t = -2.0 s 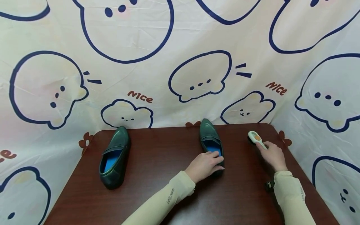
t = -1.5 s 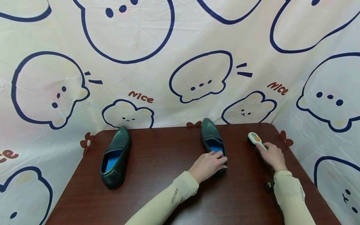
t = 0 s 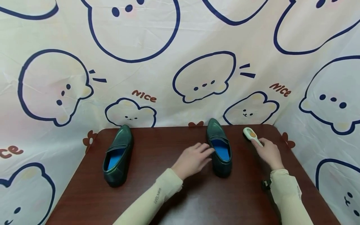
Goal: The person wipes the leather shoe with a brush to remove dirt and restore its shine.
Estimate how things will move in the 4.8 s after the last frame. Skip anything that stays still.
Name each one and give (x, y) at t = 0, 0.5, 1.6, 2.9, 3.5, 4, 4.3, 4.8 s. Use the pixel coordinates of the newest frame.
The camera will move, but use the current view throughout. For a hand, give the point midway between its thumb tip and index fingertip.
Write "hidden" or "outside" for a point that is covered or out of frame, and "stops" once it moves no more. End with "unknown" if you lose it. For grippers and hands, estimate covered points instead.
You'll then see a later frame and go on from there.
green leather loafer: (119, 156) (119, 156) (118, 155) (160, 155) (166, 149) stops
white and orange shoe brush: (253, 136) (236, 126) (195, 132) (193, 136) (185, 138) (179, 143) (167, 149) (150, 164)
left hand: (209, 155) (142, 146) (118, 165) (138, 156) (144, 151) (145, 160) (147, 162) (148, 166)
right hand: (251, 141) (234, 131) (193, 138) (191, 141) (184, 143) (178, 148) (166, 155) (151, 169)

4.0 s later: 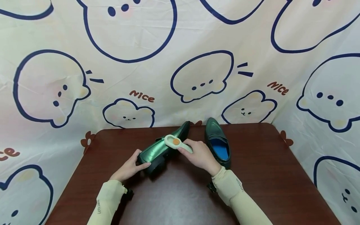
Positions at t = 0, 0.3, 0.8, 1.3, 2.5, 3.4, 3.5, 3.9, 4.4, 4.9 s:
white and orange shoe brush: (178, 143) (166, 149) (148, 164) (158, 157) (152, 161) (154, 164) (154, 164) (156, 162) (173, 149) (154, 169)
left hand: (144, 160) (145, 162) (146, 166) (149, 166) (151, 166) (150, 168) stops
right hand: (176, 148) (165, 155) (150, 169) (160, 162) (154, 165) (158, 167) (157, 168) (158, 168) (174, 156) (157, 174)

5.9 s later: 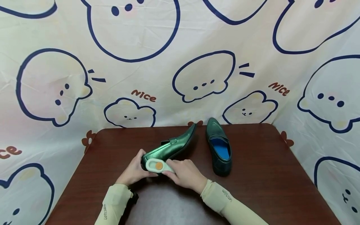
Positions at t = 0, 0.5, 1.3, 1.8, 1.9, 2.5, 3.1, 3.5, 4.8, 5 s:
white and orange shoe brush: (160, 166) (168, 161) (179, 152) (165, 157) (166, 155) (182, 142) (174, 147) (164, 154) (163, 150) (170, 146)
left hand: (150, 166) (149, 166) (150, 156) (152, 156) stops
right hand: (162, 170) (169, 165) (180, 156) (168, 162) (168, 161) (183, 149) (175, 154) (166, 160) (166, 157) (171, 154)

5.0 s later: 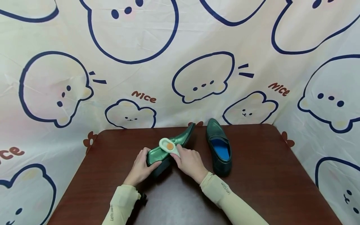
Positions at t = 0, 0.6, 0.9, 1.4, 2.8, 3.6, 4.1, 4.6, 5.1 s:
white and orange shoe brush: (170, 147) (174, 144) (182, 137) (182, 137) (175, 147) (183, 139) (187, 135) (177, 143) (189, 135)
left hand: (153, 158) (153, 157) (153, 158) (159, 150) stops
right hand: (171, 154) (174, 151) (182, 145) (181, 144) (176, 154) (182, 145) (187, 142) (177, 150) (188, 142)

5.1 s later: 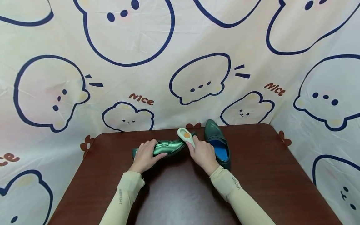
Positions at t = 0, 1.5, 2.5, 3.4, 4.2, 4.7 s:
white and orange shoe brush: (187, 136) (187, 137) (175, 146) (189, 137) (180, 143) (190, 135)
left hand: (159, 151) (159, 150) (150, 152) stops
right hand: (186, 143) (187, 143) (176, 153) (188, 143) (181, 149) (190, 143)

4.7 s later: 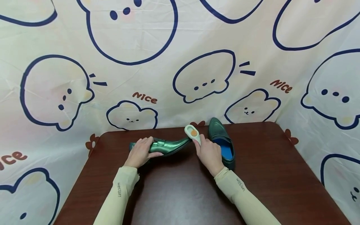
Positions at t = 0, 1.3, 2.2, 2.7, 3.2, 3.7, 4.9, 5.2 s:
green leather loafer: (160, 148) (161, 148) (168, 145) stops
white and orange shoe brush: (193, 134) (194, 135) (191, 136) (176, 144) (177, 144) (188, 138) (180, 142) (190, 137)
left hand: (154, 151) (154, 153) (163, 156) (160, 148) stops
right hand: (193, 141) (195, 141) (190, 143) (176, 151) (176, 151) (187, 145) (179, 149) (190, 141)

